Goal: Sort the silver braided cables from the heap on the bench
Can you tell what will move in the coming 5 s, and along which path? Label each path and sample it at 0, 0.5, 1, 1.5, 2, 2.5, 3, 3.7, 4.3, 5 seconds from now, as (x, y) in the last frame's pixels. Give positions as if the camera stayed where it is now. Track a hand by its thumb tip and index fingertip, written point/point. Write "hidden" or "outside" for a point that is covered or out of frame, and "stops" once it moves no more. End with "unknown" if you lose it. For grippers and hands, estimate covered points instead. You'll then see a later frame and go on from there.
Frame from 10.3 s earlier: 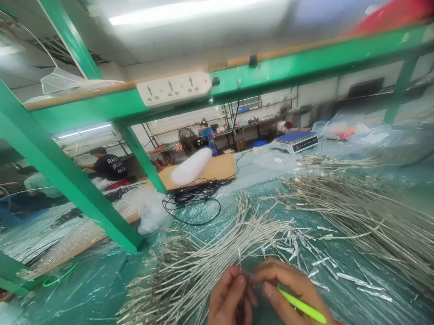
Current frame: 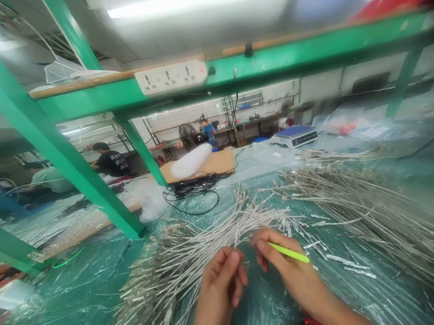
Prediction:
neon green pick tool: (288, 252) (290, 257) (290, 258) (291, 258) (290, 259) (293, 259) (293, 259) (292, 269) (293, 274) (290, 281)
silver braided cable: (236, 246) (235, 249) (238, 249) (240, 250) (244, 254) (242, 253) stops
left hand: (236, 251)/(243, 259) (239, 254)/(244, 249) (241, 255)/(249, 256) (243, 255)/(251, 256) (248, 258)/(255, 261) (246, 257)/(252, 256) (245, 256)/(252, 256) (249, 258)/(253, 263) (246, 257)/(251, 258) (246, 258)/(252, 262)
right hand: (257, 240)/(256, 255) (257, 248)/(253, 261) (257, 248)/(253, 260) (257, 249)/(254, 262) (257, 249)/(256, 265) (259, 248)/(258, 263) (260, 249)/(260, 265) (258, 255)/(255, 269) (260, 259)/(254, 270) (258, 265)/(249, 273)

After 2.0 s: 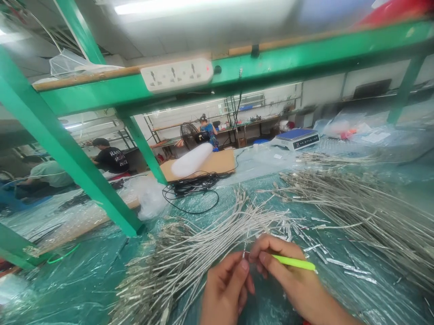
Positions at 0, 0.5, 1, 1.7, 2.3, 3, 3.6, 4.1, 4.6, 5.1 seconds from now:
neon green pick tool: (292, 262) (295, 261) (294, 261) (293, 272) (294, 277) (291, 284) (289, 286) stops
right hand: (258, 251)/(256, 266) (260, 249)/(258, 265) (261, 250)/(260, 267) (259, 257)/(256, 270) (261, 260)/(255, 271) (258, 266)/(250, 274) (258, 271)/(246, 275) (257, 267)/(244, 269) (260, 265)/(251, 271) (260, 263)/(248, 262)

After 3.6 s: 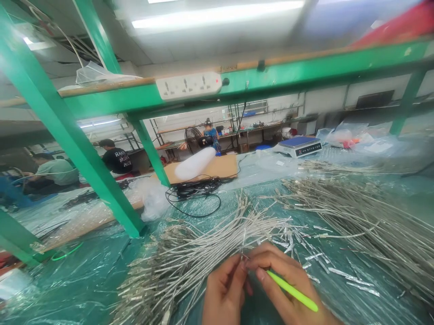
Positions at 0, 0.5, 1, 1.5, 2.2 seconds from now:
left hand: (249, 262)/(254, 270) (248, 262)/(254, 268) (249, 262)/(253, 262) (251, 262)/(255, 269) (248, 261)/(251, 261)
right hand: (261, 274)/(249, 277) (260, 271)/(247, 271) (263, 269)/(254, 274) (263, 267)/(251, 265) (266, 271)/(256, 276)

